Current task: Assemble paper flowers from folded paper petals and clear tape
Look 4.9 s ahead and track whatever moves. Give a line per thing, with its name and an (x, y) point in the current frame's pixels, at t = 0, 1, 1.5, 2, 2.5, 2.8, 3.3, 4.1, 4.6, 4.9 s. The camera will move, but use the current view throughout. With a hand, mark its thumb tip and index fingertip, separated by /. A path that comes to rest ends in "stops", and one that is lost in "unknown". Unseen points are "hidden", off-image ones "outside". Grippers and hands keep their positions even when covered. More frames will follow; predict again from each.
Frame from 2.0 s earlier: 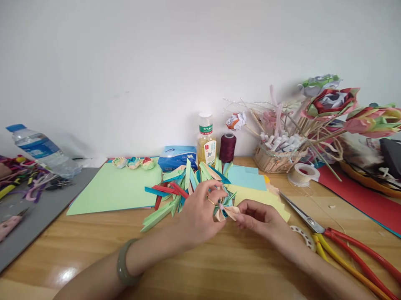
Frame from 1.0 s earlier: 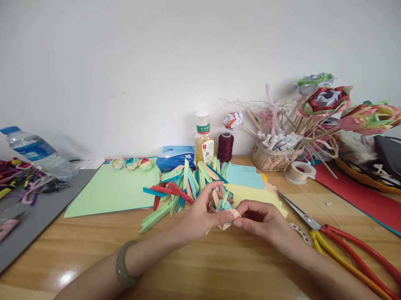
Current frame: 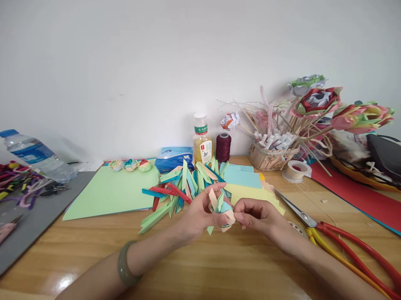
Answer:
multicolored folded paper flower: (222, 210) (226, 230) (226, 237) (227, 235) (231, 240) (230, 239) (229, 239) (227, 237) (226, 228) (224, 220)
left hand: (232, 221)/(226, 184) (232, 208)/(233, 212) (237, 219)/(230, 218) (235, 213)/(224, 215) (237, 221)/(228, 218) (238, 221)/(226, 217) (238, 222)/(226, 216) (232, 221)/(223, 216) (231, 213)/(221, 210) (231, 216)/(226, 217)
right hand: (232, 212)/(239, 225) (233, 210)/(238, 219) (228, 212)/(237, 223) (230, 219)/(234, 220) (231, 222)/(235, 220) (230, 220)/(235, 219) (229, 220)/(235, 220) (226, 221)/(233, 225) (237, 212)/(229, 217) (236, 216)/(231, 218)

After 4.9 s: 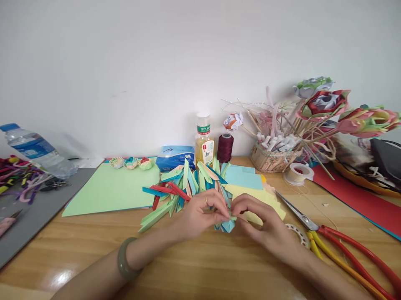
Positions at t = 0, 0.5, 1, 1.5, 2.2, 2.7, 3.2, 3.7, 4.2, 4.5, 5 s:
multicolored folded paper flower: (226, 222) (232, 223) (226, 210) (224, 212) (220, 214) (220, 217) (221, 209) (226, 222) (226, 226) stops
clear tape roll with perforated white core: (296, 237) (296, 237) (296, 237) (296, 237) (296, 237) (296, 237) (296, 237) (296, 237) (296, 237) (298, 245) (329, 289)
left hand: (232, 218)/(228, 218) (237, 241)/(241, 209) (229, 220)/(233, 200) (230, 226)/(233, 204) (237, 225)/(231, 211) (229, 228)/(232, 214) (226, 222)/(232, 212) (231, 245)/(244, 213) (237, 248)/(251, 211) (250, 244)/(267, 228) (289, 295)/(302, 258)
right hand: (238, 217)/(233, 220) (237, 211)/(233, 214) (240, 216)/(234, 206) (239, 215)/(233, 217) (236, 218)/(232, 222) (236, 220)/(234, 228) (241, 223)/(236, 221) (313, 180)/(306, 181) (323, 248)/(315, 243) (308, 251)/(307, 260) outside/(341, 287)

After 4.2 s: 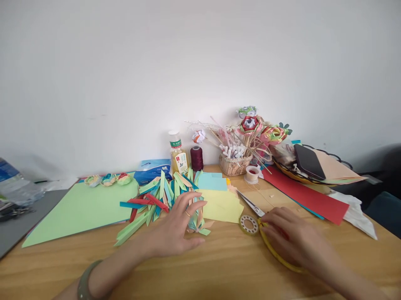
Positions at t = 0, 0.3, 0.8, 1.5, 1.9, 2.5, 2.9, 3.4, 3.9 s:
clear tape roll with perforated white core: (249, 224) (245, 226) (245, 242) outside outside outside outside outside outside
left hand: (201, 237)/(209, 204) (206, 228)/(214, 212) (224, 254)/(231, 226) outside outside outside unknown
right hand: (262, 225)/(259, 223) (248, 228)/(251, 236) (262, 245)/(249, 237) (257, 294)/(242, 277) outside/(242, 276) outside outside outside outside

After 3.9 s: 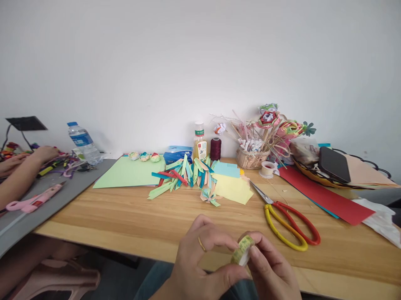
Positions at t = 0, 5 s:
clear tape roll with perforated white core: (242, 251) (238, 263)
left hand: (257, 276)/(243, 250) (223, 257)/(231, 254)
right hand: (248, 243)/(243, 249) (246, 257)/(245, 263)

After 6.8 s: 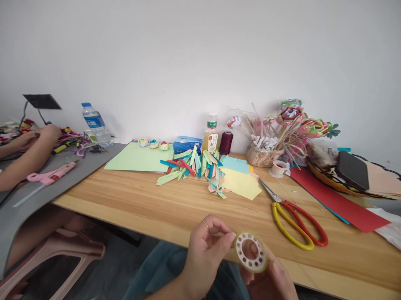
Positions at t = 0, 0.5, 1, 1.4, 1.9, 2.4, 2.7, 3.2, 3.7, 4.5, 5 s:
multicolored folded paper flower: (216, 187) (216, 187) (216, 187) (216, 187) (216, 187) (216, 187) (216, 187) (224, 189) (238, 195) (241, 192) (236, 193)
clear tape roll with perforated white core: (251, 253) (262, 261) (242, 251) (242, 255) (250, 251) (258, 248) (263, 246) (264, 225) (273, 218) (264, 232) (268, 223)
left hand: (234, 232)/(228, 236) (238, 242)/(236, 249) (227, 233)/(229, 239) (232, 244)/(237, 252) (234, 249)/(239, 256) (223, 234)/(226, 221) (222, 198)/(211, 179) (231, 198)/(217, 170) (225, 194)/(220, 178) (233, 193)/(222, 180) (235, 205)/(238, 185)

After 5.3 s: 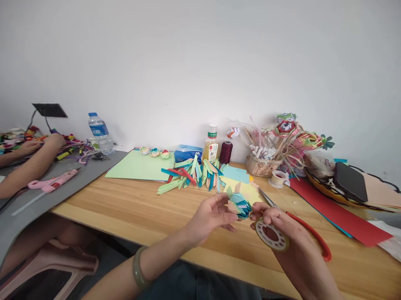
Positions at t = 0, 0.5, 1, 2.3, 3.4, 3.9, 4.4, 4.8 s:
multicolored folded paper flower: (239, 206) (239, 208) (240, 212) (241, 214) (231, 216) (235, 216) (233, 217) (231, 220)
clear tape roll with perforated white core: (271, 234) (268, 240) (262, 245) (282, 246) (269, 248) (271, 251) (275, 257) (277, 256)
left hand: (242, 218)/(238, 199) (236, 218)/(240, 197) (233, 219)/(241, 199) (233, 227)/(233, 199) (230, 234)/(237, 202) (241, 233)/(233, 204) (229, 210)/(238, 214) (230, 204)/(232, 225)
right hand: (270, 215)/(266, 225) (265, 222)/(262, 233) (257, 226)/(254, 239) (278, 231)/(272, 240) (261, 231)/(256, 241) (264, 233)/(259, 244) (266, 234)/(263, 249) (265, 235)/(265, 251)

